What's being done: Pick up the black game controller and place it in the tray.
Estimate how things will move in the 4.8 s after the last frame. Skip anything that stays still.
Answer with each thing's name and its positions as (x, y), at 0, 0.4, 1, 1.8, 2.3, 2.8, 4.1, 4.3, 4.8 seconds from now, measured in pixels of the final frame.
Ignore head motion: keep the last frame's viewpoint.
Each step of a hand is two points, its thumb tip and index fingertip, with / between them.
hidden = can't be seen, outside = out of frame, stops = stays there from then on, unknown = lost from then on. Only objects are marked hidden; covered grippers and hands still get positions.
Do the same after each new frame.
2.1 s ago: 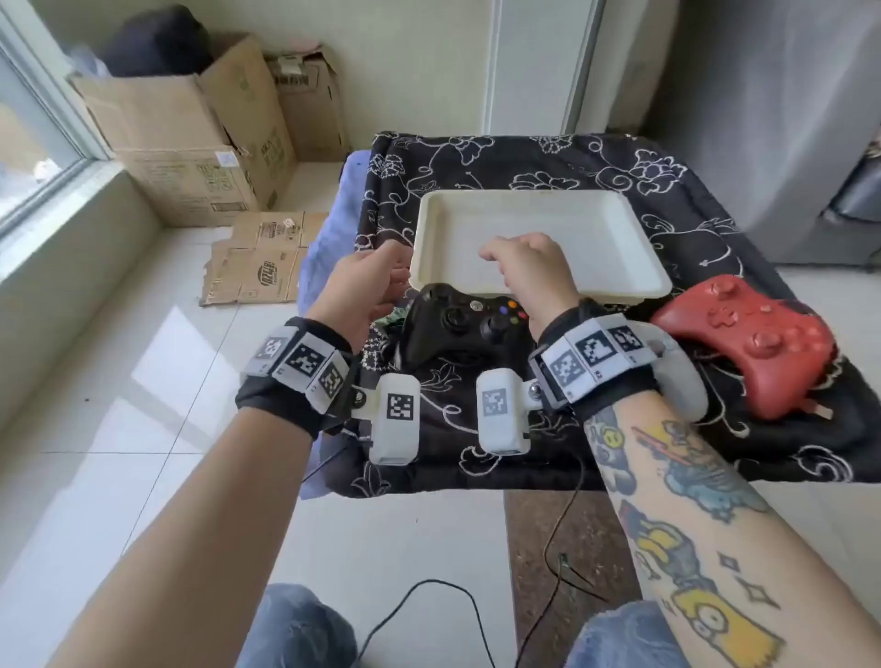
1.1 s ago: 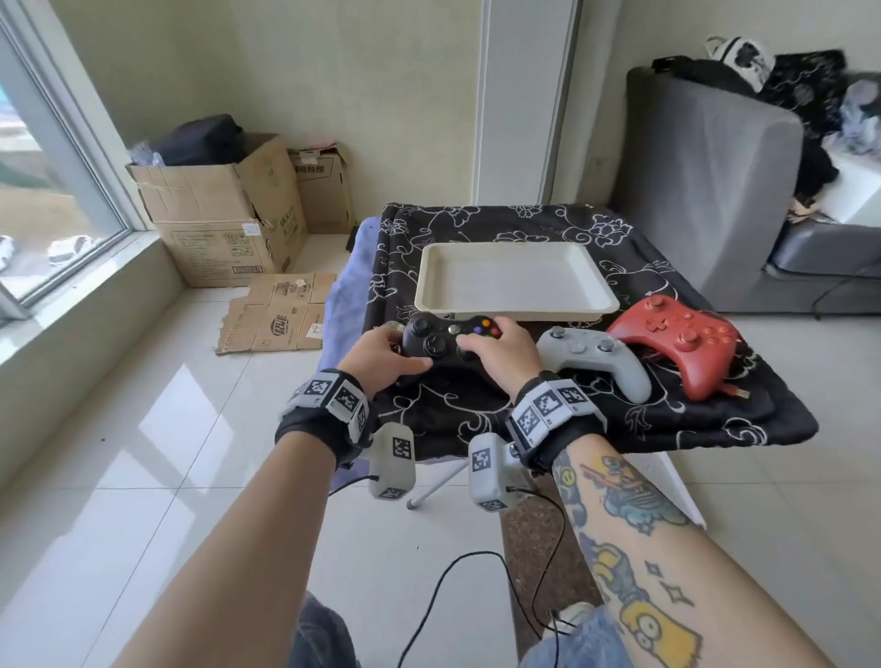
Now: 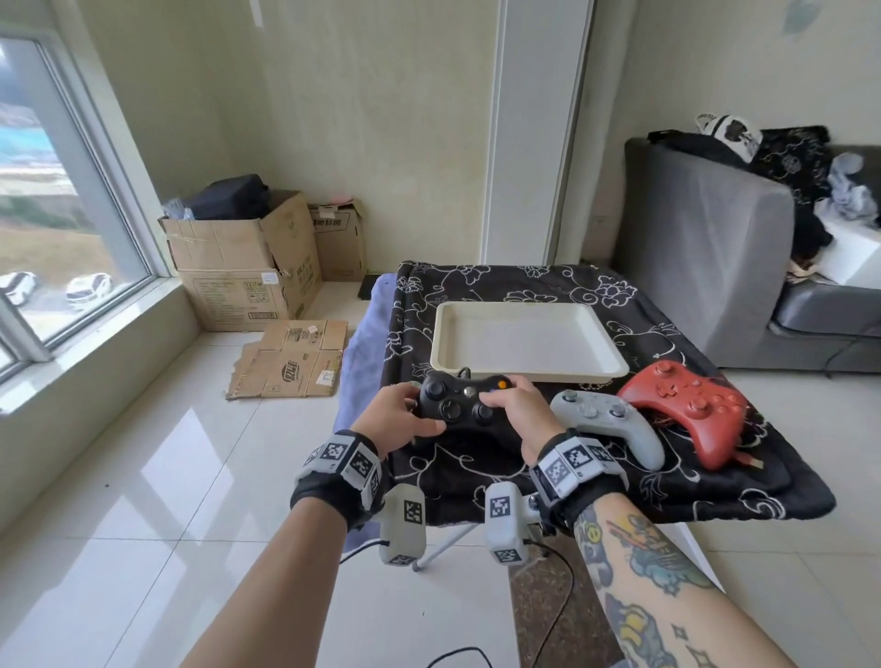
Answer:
black game controller: (465, 402) (464, 411) (467, 406) (480, 298) (484, 296) (487, 306) stops
left hand: (443, 428)/(438, 408) (447, 444)/(432, 420) (450, 440)/(431, 412) (457, 323)/(448, 311) (469, 316)/(462, 311) (479, 319)/(471, 318) (472, 326)/(460, 318) (472, 330)/(456, 320) (469, 328)/(454, 309)
right hand: (478, 396)/(483, 380) (481, 404)/(486, 394) (475, 400)/(489, 395) (490, 295)/(492, 294) (492, 293)/(495, 296) (492, 298)/(497, 305) (496, 300)/(507, 299) (494, 300)/(508, 298) (493, 298)/(498, 306)

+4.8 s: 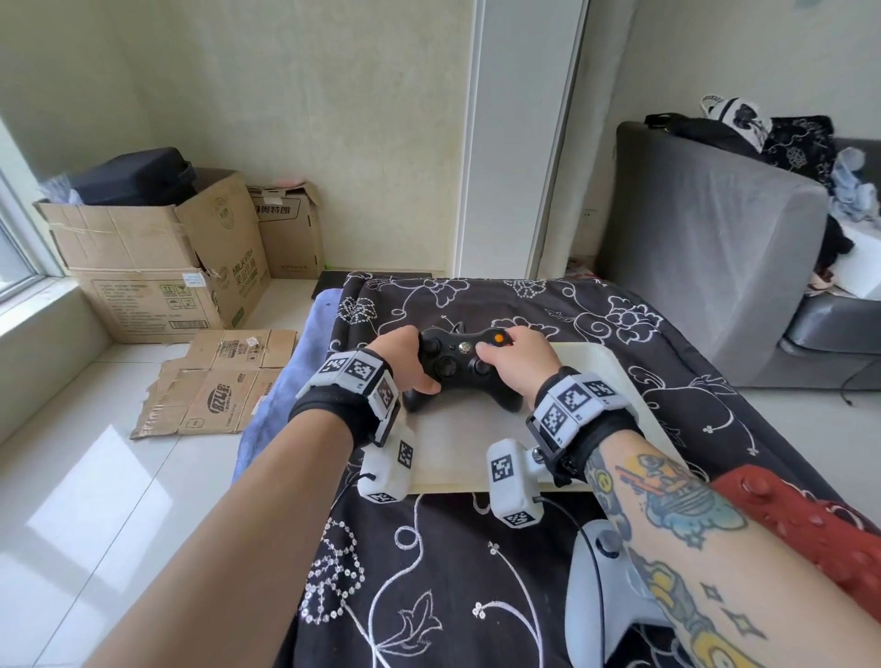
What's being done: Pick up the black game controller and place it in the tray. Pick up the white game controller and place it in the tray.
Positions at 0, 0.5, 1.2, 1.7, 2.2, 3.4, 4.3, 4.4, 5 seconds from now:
black game controller: (463, 362) (463, 363) (467, 343) stops
white game controller: (613, 578) (613, 578) (613, 578) (613, 578) (635, 571) (493, 422) (459, 375) (462, 374) (460, 382)
left hand: (438, 390)/(417, 355) (433, 390)/(413, 354) (463, 419)/(414, 364) (605, 575)/(546, 505) (645, 618)/(556, 597) (465, 387)/(457, 423) (434, 347)/(421, 380) (431, 351)/(421, 370) (440, 359)/(423, 381)
right hand: (476, 347)/(482, 355) (479, 363)/(493, 367) (549, 422)/(581, 398) (620, 526)/(644, 474) (694, 599)/(705, 608) (538, 422)/(555, 454) (481, 368)/(511, 366) (484, 368)/(514, 362) (485, 376)/(512, 367)

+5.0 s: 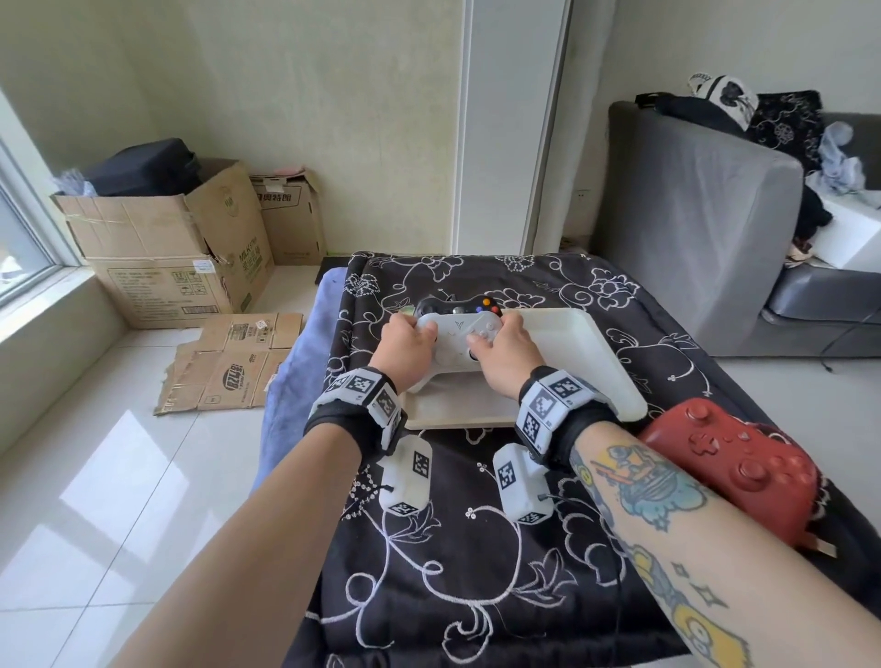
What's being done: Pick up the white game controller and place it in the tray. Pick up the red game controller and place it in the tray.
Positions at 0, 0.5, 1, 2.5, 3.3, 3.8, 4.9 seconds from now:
red game controller: (736, 456) (736, 456) (736, 456) (731, 458) (726, 463) (724, 469) (466, 349)
left hand: (436, 318)/(422, 340) (431, 327)/(422, 341) (433, 331)/(415, 334) (687, 431)/(674, 446) (741, 472)/(665, 443) (741, 482)/(693, 468) (477, 367)/(444, 353)
right hand: (474, 333)/(499, 327) (472, 336)/(499, 331) (465, 358)/(503, 336) (726, 497)/(816, 451) (737, 528)/(780, 453) (731, 529)/(756, 445) (486, 398)/(505, 301)

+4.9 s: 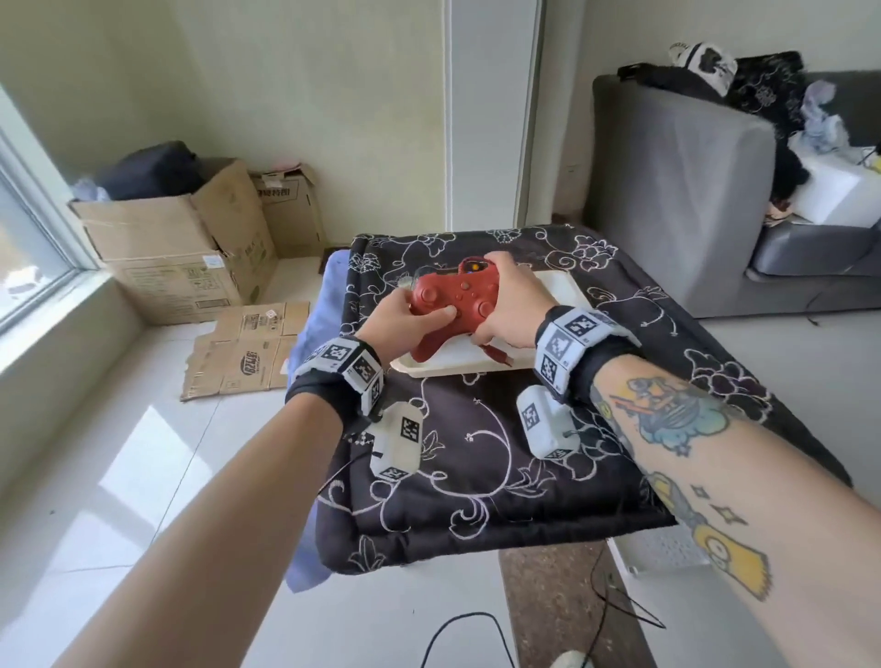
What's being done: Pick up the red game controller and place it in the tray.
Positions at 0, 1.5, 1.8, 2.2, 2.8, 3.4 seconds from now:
red game controller: (457, 302) (454, 323) stops
left hand: (464, 310)/(439, 306) (446, 336)/(425, 322) (441, 331)/(434, 288) (440, 324)/(435, 289) (440, 324)/(432, 292) (439, 330)/(428, 294)
right hand: (476, 340)/(488, 259) (466, 355)/(491, 291) (466, 350)/(487, 297) (466, 349)/(486, 297) stops

